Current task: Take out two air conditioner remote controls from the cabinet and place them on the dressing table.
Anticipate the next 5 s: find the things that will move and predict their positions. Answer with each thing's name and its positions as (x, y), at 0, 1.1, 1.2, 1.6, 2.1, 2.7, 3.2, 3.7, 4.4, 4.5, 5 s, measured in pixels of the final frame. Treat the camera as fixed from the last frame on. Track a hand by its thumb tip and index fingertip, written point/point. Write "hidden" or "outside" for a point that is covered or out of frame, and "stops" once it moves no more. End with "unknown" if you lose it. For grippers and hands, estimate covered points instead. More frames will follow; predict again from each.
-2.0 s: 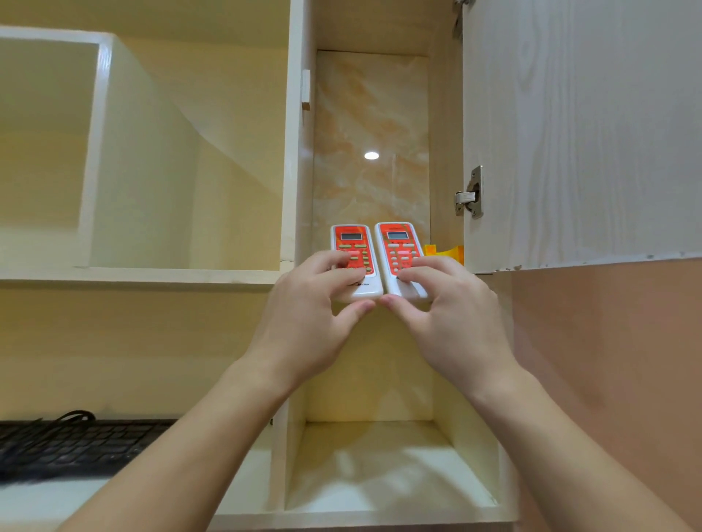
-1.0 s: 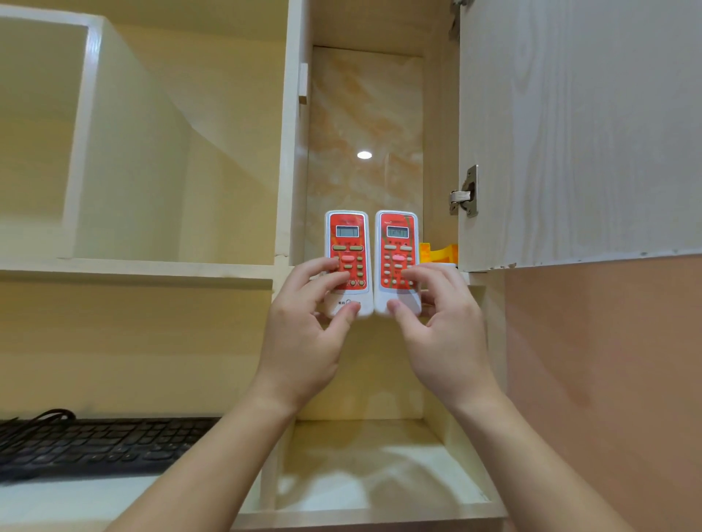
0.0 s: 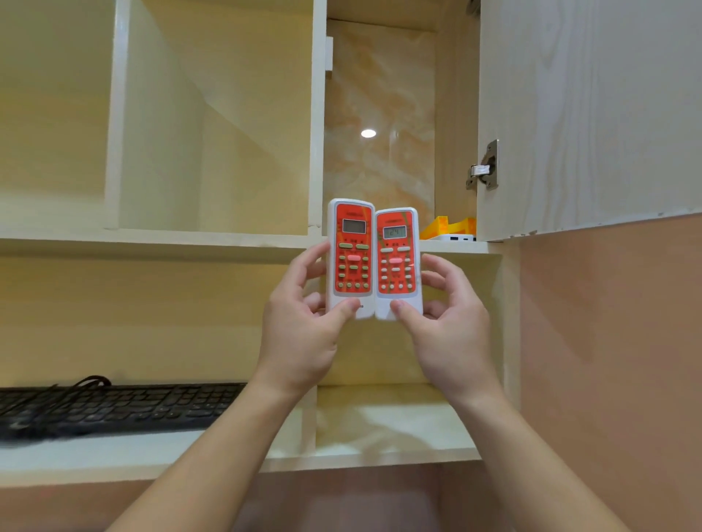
white and red air conditioner remote with logo: (351, 259) (35, 379) outside hidden hidden hidden hidden hidden hidden hidden hidden
white and red air conditioner remote: (397, 263) (244, 350) (151, 391) hidden hidden hidden hidden hidden hidden hidden hidden
left hand: (356, 301)/(331, 243) (78, 474)/outside outside unknown
right hand: (393, 298)/(415, 255) (230, 423)/(275, 322) (134, 481)/(202, 351) unknown

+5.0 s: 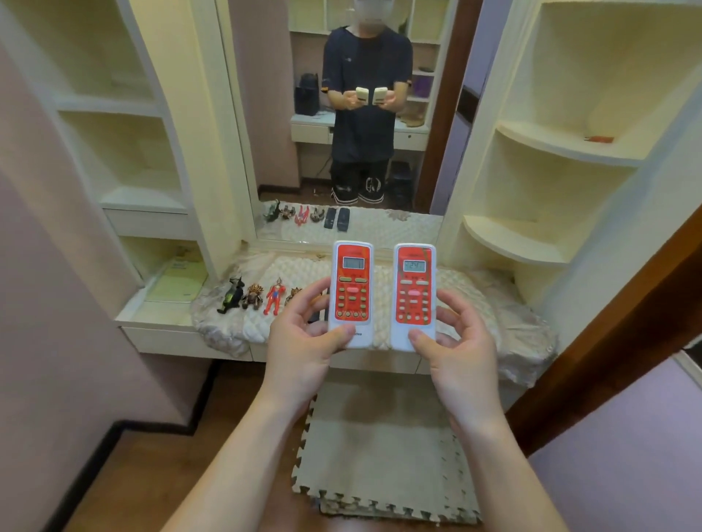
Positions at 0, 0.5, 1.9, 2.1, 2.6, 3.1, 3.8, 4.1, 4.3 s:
white and red air conditioner remote with logo: (352, 295) (351, 250) (356, 301) stops
white and red air conditioner remote: (414, 297) (397, 252) (378, 299) (377, 305) stops
left hand: (355, 327)/(337, 278) (351, 271)/(338, 236) (356, 308)/(348, 297) (356, 310)/(348, 299) (358, 307)/(354, 293) (357, 311)/(355, 302) (356, 315)/(353, 309) (361, 307)/(351, 298) (364, 302)/(354, 292)
right hand: (410, 330)/(433, 289) (392, 272)/(409, 241) (379, 307)/(386, 291) (377, 312)/(384, 296) (377, 315)/(383, 300) (376, 316)/(381, 300) (379, 316)/(382, 306) (383, 313)/(393, 306) (388, 307)/(398, 299)

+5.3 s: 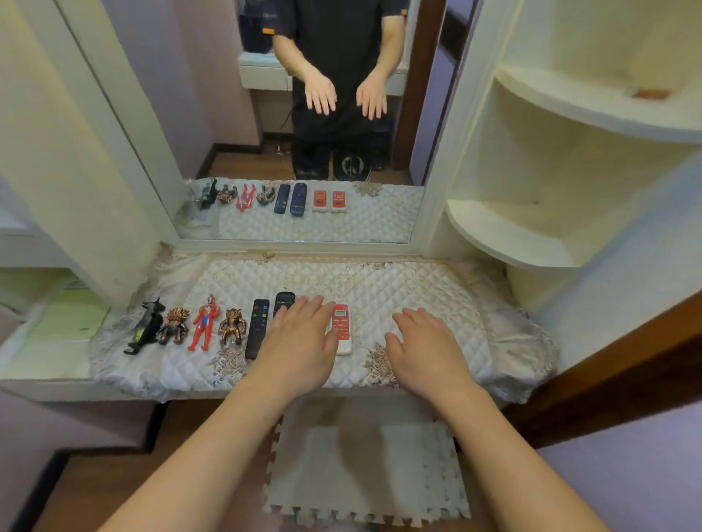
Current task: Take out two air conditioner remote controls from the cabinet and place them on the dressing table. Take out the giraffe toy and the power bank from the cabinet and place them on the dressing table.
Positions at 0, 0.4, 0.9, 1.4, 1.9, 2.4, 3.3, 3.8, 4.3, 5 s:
left hand: (336, 323)/(334, 296) (352, 350)/(361, 323) (419, 484)/(447, 447) outside unknown
right hand: (391, 330)/(393, 325) (402, 375)/(411, 375) outside unknown

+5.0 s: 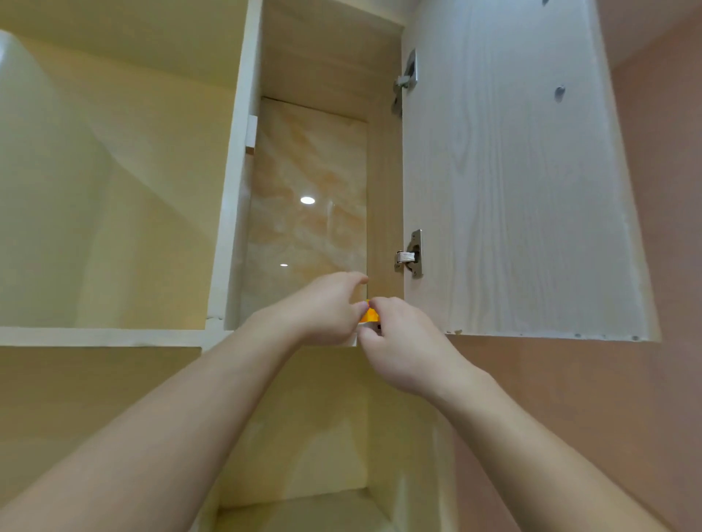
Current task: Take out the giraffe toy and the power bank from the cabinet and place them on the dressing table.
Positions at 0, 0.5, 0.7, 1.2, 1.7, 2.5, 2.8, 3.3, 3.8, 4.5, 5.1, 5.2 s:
yellow spotted giraffe toy: (370, 315) (367, 310) (366, 309) (359, 305) (342, 300) (319, 316) (308, 316) (303, 325) (301, 327) (306, 336) (294, 353) (294, 355)
white power bank: (371, 327) (371, 327) (371, 327) (371, 327) (371, 327) (365, 325) (363, 325) (361, 322) (367, 324) (367, 335) (369, 361) (366, 368)
left hand: (367, 302)/(365, 273) (365, 315)/(374, 302) (367, 312)/(374, 305) (367, 326)/(363, 307) (335, 327)/(333, 312) (306, 326)/(294, 326) (292, 323)/(282, 325) (297, 327)/(289, 297) (304, 344)/(297, 304) (296, 345)/(295, 336) (286, 400)/(273, 370) (284, 399)/(275, 368)
right hand: (369, 321)/(374, 331) (362, 316)/(371, 285) (365, 317)/(378, 267) (369, 318)/(370, 281) (366, 326)/(353, 289) (347, 319)/(363, 334) (348, 316)/(355, 321) (366, 328)/(361, 311) (378, 334)/(361, 315) (391, 334)/(383, 336) (375, 393)/(385, 370) (373, 401)/(387, 374)

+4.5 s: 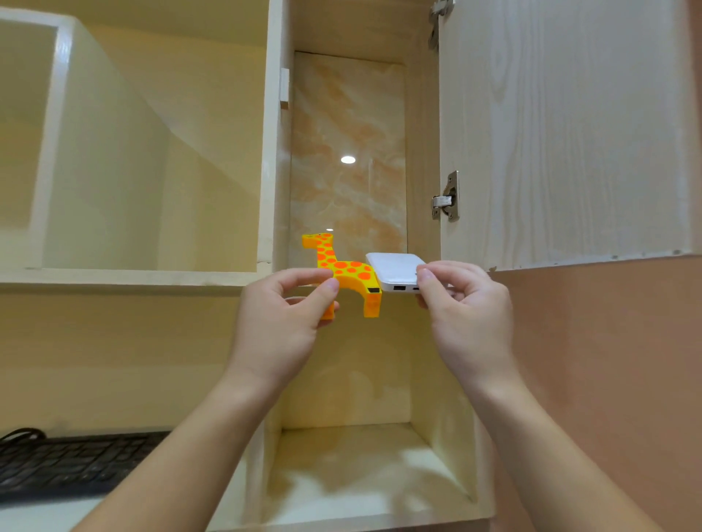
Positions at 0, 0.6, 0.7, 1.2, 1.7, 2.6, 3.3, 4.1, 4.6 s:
yellow spotted giraffe toy: (341, 271) (331, 288) (331, 289) (299, 276) outside hidden hidden hidden hidden
white power bank: (399, 272) (406, 299) (403, 306) (394, 293) (133, 369) hidden hidden hidden hidden
left hand: (334, 282)/(332, 275) (328, 330)/(316, 305) (326, 329)/(317, 303) (294, 330)/(280, 289) outside unknown
right hand: (423, 272)/(414, 272) (409, 326)/(418, 306) (407, 334)/(420, 310) (394, 332)/(414, 291) (188, 423)/(220, 355) unknown

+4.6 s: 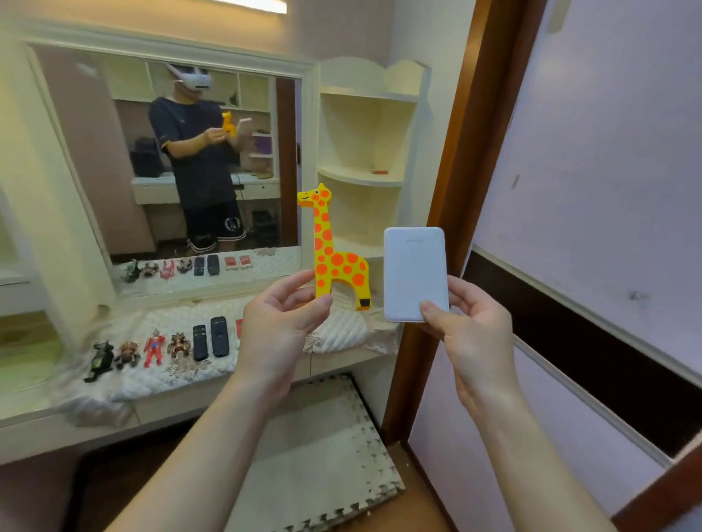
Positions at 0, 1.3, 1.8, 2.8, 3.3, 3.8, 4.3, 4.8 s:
yellow spotted giraffe toy: (333, 261) (300, 251) (300, 284) (291, 321) stops
white power bank: (416, 274) (339, 224) (335, 245) (318, 285) stops
left hand: (332, 302)/(320, 272) (303, 265)/(295, 255) (302, 294)/(294, 289) (292, 329)/(285, 327) (292, 324)/(289, 321) (290, 324)/(287, 323) (293, 323)/(282, 324) (286, 315)/(272, 312)
right hand: (422, 302)/(437, 272) (343, 258)/(346, 247) (338, 283)/(337, 273) (327, 322)/(328, 317) (324, 322)/(325, 315) (325, 321)/(326, 314) (326, 319)/(333, 314) (318, 305)/(320, 300)

